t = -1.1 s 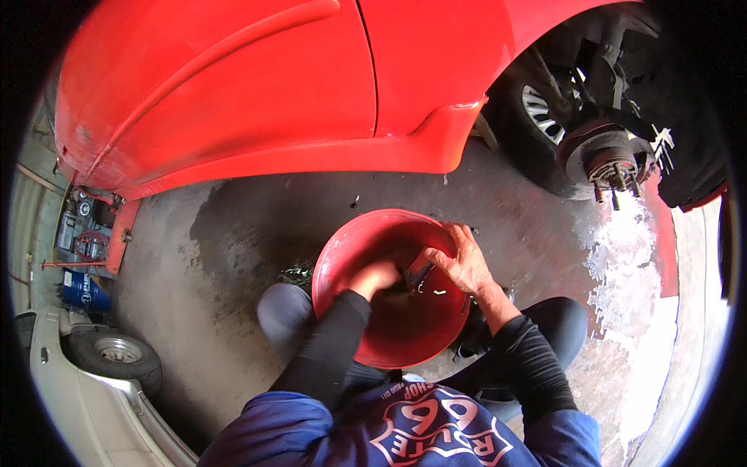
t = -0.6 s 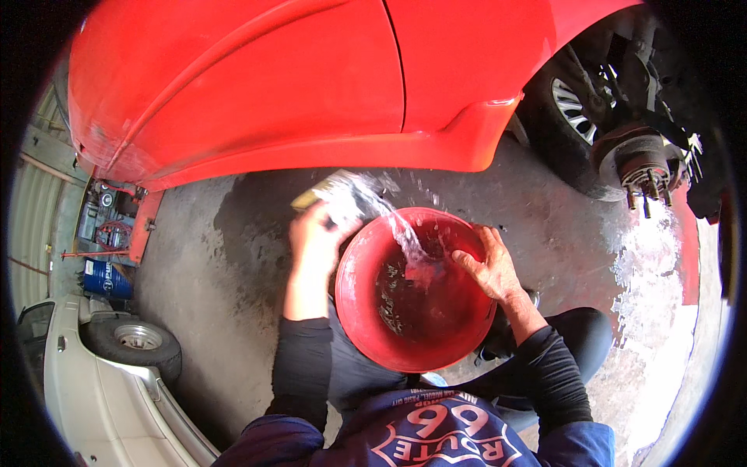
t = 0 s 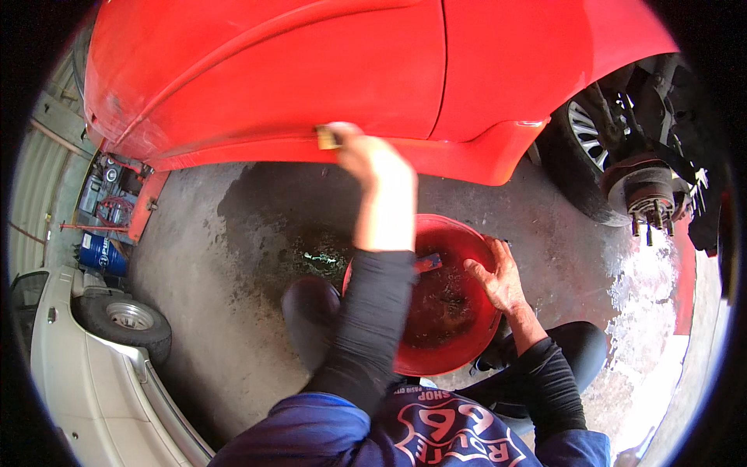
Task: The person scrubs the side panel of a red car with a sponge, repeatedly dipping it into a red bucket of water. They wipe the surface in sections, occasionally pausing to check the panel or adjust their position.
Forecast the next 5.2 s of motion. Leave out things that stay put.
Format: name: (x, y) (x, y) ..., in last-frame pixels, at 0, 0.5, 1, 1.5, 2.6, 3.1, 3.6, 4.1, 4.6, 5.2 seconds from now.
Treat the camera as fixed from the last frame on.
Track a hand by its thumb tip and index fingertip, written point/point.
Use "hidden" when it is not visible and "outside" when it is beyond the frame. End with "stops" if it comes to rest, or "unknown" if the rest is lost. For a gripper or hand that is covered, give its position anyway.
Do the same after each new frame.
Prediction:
black and yellow sanding sponge: (333, 137) (332, 139) (347, 140) (344, 142) (433, 308) (389, 133) (400, 140) (395, 99) (411, 148) (472, 286)
left hand: (331, 123)/(345, 123) (307, 130)/(323, 121) (320, 131)/(344, 118) (319, 134)/(341, 119) (424, 308)/(428, 309) (409, 154)/(400, 135) (415, 131)/(399, 128) (420, 83)/(401, 90) (426, 153)/(405, 143) (264, 120)/(278, 132)
right hand: (468, 263)/(485, 236) (468, 263)/(484, 238) (468, 264)/(483, 238) (467, 264)/(482, 239) (466, 261)/(483, 236) (464, 262)/(481, 237) (464, 261)/(482, 237) (464, 262)/(483, 237) (463, 262)/(487, 225) (470, 283)/(473, 277)

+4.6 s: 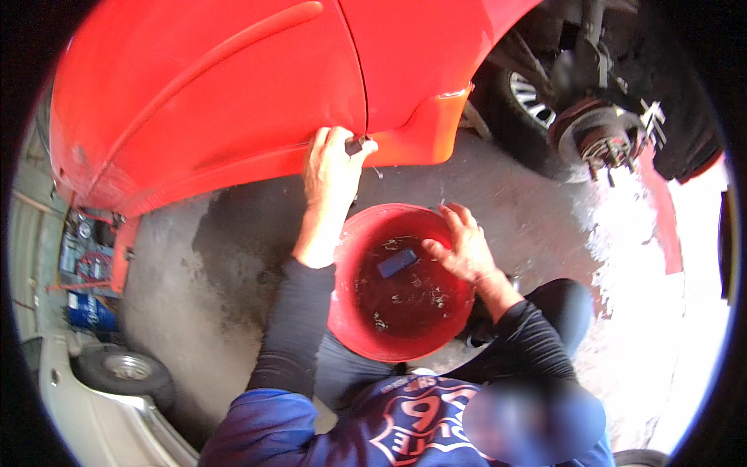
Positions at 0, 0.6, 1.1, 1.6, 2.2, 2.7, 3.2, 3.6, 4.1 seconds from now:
black and yellow sanding sponge: (354, 146) (442, 265) hidden hidden (445, 175) (272, 117) (349, 179) (415, 188) (529, 160)
left hand: (368, 147)/(346, 142) (217, 148)/(233, 157) (327, 103)/(323, 129) (300, 129)/(308, 132) (317, 166)/(347, 148) (333, 172)/(349, 167) (399, 195)/(347, 170) (387, 213)/(378, 188) (267, 313)/(272, 313)
right hand: (426, 243)/(443, 204) (439, 263)/(440, 256) (448, 273)/(448, 255) (444, 261)/(445, 252) (449, 179)/(445, 162) (273, 119)/(264, 108) (348, 184)/(342, 167) (415, 169)/(408, 174) (536, 149)/(529, 139)

